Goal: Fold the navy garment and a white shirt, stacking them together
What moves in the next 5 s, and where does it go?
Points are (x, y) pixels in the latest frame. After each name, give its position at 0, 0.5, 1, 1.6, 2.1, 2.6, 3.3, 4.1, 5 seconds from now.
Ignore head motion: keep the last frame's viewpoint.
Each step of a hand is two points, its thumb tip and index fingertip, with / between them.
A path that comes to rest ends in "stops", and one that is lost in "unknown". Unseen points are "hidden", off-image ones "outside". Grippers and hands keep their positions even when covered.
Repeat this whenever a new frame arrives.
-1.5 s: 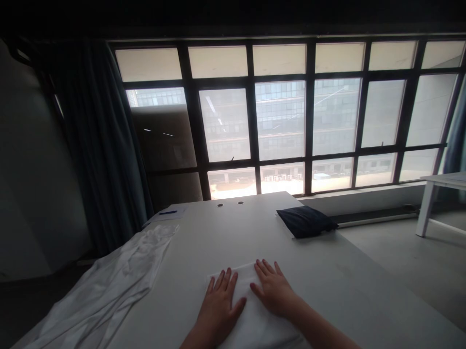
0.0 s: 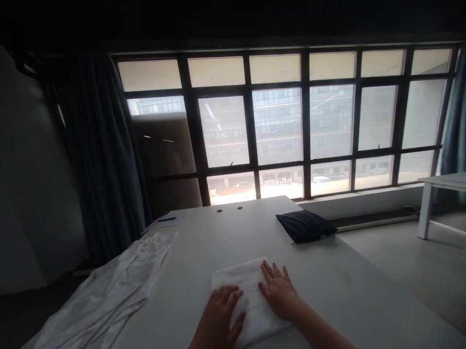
folded white shirt: (249, 299) (239, 276) (238, 272) (245, 268) (247, 267) (321, 270) (304, 221) stops
left hand: (243, 316)/(245, 294) (245, 310)/(245, 299) (235, 308)/(245, 302) (239, 303)/(247, 290) (227, 296)/(232, 285) (228, 287)/(227, 279) (234, 292)/(236, 284) (234, 300)/(240, 294) (146, 286)/(137, 283)
right hand: (260, 283)/(261, 265) (251, 308)/(251, 299) (255, 292)/(253, 299) (257, 288)/(247, 284) (262, 275)/(254, 273) (308, 234)/(305, 232) (306, 231)/(305, 231) (292, 263)/(294, 252) (255, 301)/(255, 280)

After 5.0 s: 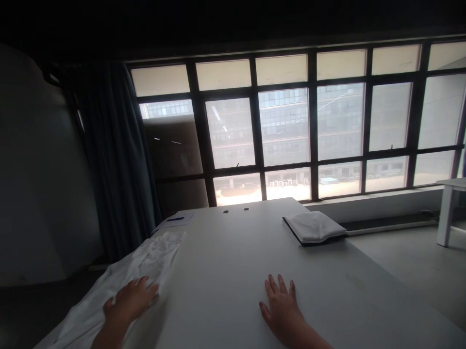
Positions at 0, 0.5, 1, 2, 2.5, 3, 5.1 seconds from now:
white long-sleeved shirt: (133, 276) (163, 285) (203, 297) (215, 293) (238, 289) (239, 297) (250, 292)
right hand: (262, 304)/(263, 282) (262, 304)/(263, 282) (260, 321)/(247, 305) (261, 346)/(261, 342) (318, 270)/(322, 272) (290, 275)/(291, 257) (248, 344)/(252, 295)

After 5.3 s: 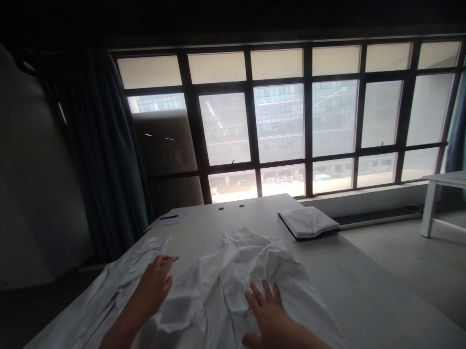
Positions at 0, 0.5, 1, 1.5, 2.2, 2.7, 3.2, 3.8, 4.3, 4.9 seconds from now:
white long-sleeved shirt: (244, 291) (239, 291) (262, 294) (261, 295) (261, 302) (261, 306) (261, 301) (260, 298) (259, 291) (253, 288)
left hand: (172, 274)/(181, 258) (206, 301)/(205, 284) unknown
right hand: (244, 346)/(245, 294) (256, 347)/(247, 294) (277, 308)/(273, 310) (262, 207)/(261, 203) (251, 302)/(253, 275) (279, 292)/(278, 272) (331, 281)/(334, 271) (315, 265)/(309, 259) (305, 247)/(295, 229) (263, 271)/(264, 257)

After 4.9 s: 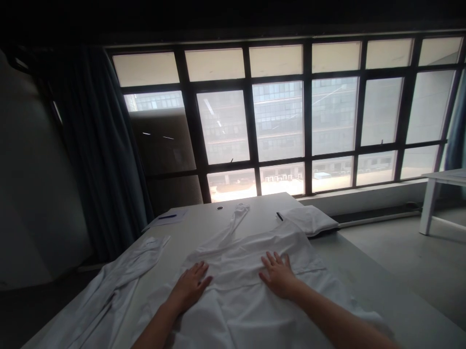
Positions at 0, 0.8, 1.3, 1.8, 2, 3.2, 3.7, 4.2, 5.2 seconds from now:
white long-sleeved shirt: (251, 289) (250, 291) (248, 295) (256, 301) (260, 302) (259, 298) (258, 292) (252, 283) (251, 286)
left hand: (210, 277)/(208, 267) (212, 311)/(218, 304) (229, 278)/(225, 262) (221, 292)/(221, 282) (242, 287)/(240, 273) (181, 290)/(183, 277) (180, 280)/(185, 271) (189, 251)/(191, 237) (180, 335)/(182, 304)
right hand: (261, 272)/(262, 258) (276, 304)/(269, 291) (256, 282)/(257, 264) (265, 307)/(265, 285) (250, 288)/(248, 272) (323, 268)/(312, 257) (315, 253)/(306, 243) (300, 226)/(293, 211) (308, 294)/(305, 273)

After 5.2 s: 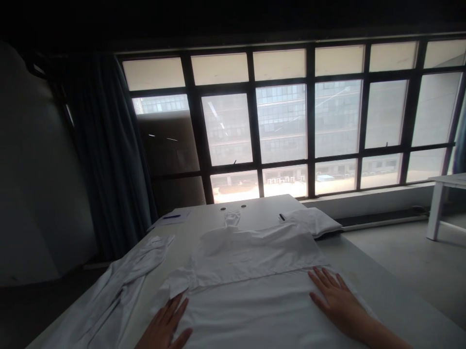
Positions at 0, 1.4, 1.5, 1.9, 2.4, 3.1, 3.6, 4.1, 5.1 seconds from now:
white long-sleeved shirt: (255, 286) (255, 286) (255, 287) (256, 283) (253, 285) (254, 286) (249, 279) (247, 277) (246, 282)
left hand: (186, 332)/(187, 301) (197, 344)/(198, 302) outside/(195, 309) (239, 311)/(240, 286) (203, 311)/(205, 285) (197, 332)/(199, 301) (192, 305)/(194, 299) (216, 346)/(215, 332) (188, 312)/(197, 332)
right hand: (311, 295)/(308, 275) (306, 287)/(306, 268) (320, 288)/(319, 270) (266, 291)/(261, 273) (280, 288)/(279, 268) (301, 301)/(299, 276) (293, 280)/(292, 263) (280, 302)/(278, 302) (299, 262)/(297, 258)

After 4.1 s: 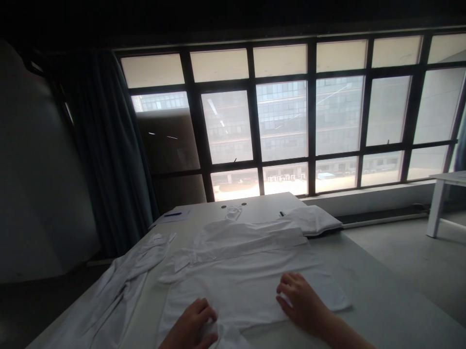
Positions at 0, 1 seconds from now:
left hand: (217, 339)/(216, 326) (190, 307)/(199, 326)
right hand: (280, 297)/(278, 298) (299, 258)/(297, 255)

